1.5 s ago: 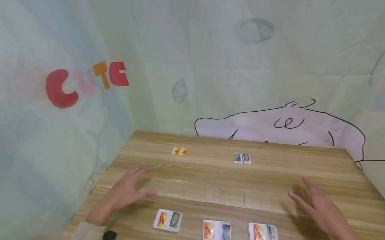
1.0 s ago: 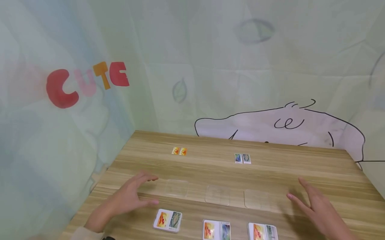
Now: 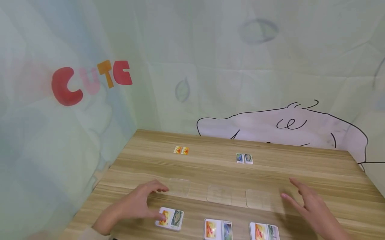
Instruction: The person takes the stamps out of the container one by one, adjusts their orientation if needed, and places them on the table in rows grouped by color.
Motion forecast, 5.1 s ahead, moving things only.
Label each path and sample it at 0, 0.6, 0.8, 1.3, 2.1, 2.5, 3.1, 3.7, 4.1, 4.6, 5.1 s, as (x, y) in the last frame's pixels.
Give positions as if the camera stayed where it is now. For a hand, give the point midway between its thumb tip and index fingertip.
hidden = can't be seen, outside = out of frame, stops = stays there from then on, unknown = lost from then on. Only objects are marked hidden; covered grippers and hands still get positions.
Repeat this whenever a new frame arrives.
left hand: (161, 201) (161, 208) (161, 209) (160, 211) (159, 213) stops
right hand: (278, 184) (270, 187) (267, 187) (257, 190) (241, 193) (236, 194) (230, 195) (218, 199) (214, 201) (210, 203) (199, 207)

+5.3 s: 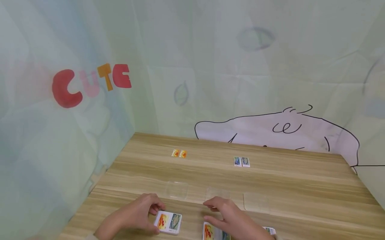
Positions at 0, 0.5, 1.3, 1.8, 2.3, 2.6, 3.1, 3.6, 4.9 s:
right hand: (196, 210) (191, 209) (183, 207) (178, 206) (173, 206) (171, 205) (170, 207) (170, 207) (169, 211)

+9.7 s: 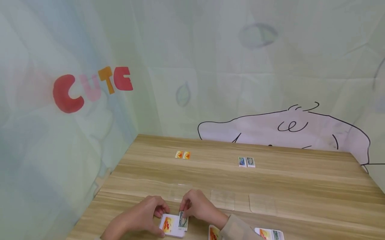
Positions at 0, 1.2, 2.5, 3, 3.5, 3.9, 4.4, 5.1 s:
green landscape postage stamp: (183, 221) (184, 216) (192, 206) (197, 204) (201, 202) (205, 201) (212, 198) (224, 195)
right hand: (175, 213) (177, 206) (185, 196) (190, 194) (194, 192) (199, 191) (206, 189) (218, 186)

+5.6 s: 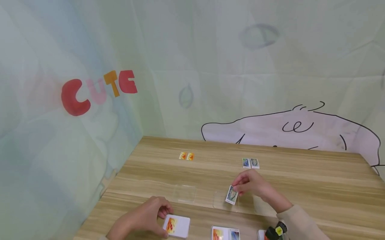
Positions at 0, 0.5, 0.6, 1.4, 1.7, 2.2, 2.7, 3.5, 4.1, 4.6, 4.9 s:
green landscape postage stamp: (232, 195) (236, 195) (237, 195) (243, 192) (245, 192) (249, 190) (251, 188) (255, 187) (260, 184) (261, 182) (262, 182)
right hand: (225, 186) (229, 186) (230, 186) (237, 184) (239, 184) (242, 183) (244, 181) (249, 180) (252, 178) (254, 176) (255, 175)

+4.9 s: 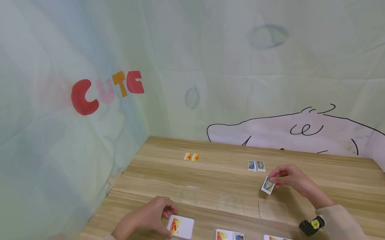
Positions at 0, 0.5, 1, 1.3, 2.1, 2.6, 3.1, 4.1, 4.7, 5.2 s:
green landscape postage stamp: (268, 185) (269, 185) (271, 183) (271, 181) (275, 175) (276, 174) (277, 171) (275, 168) stops
right hand: (261, 178) (262, 177) (262, 175) (263, 174) (267, 169) (269, 167) (269, 164) (267, 161) stops

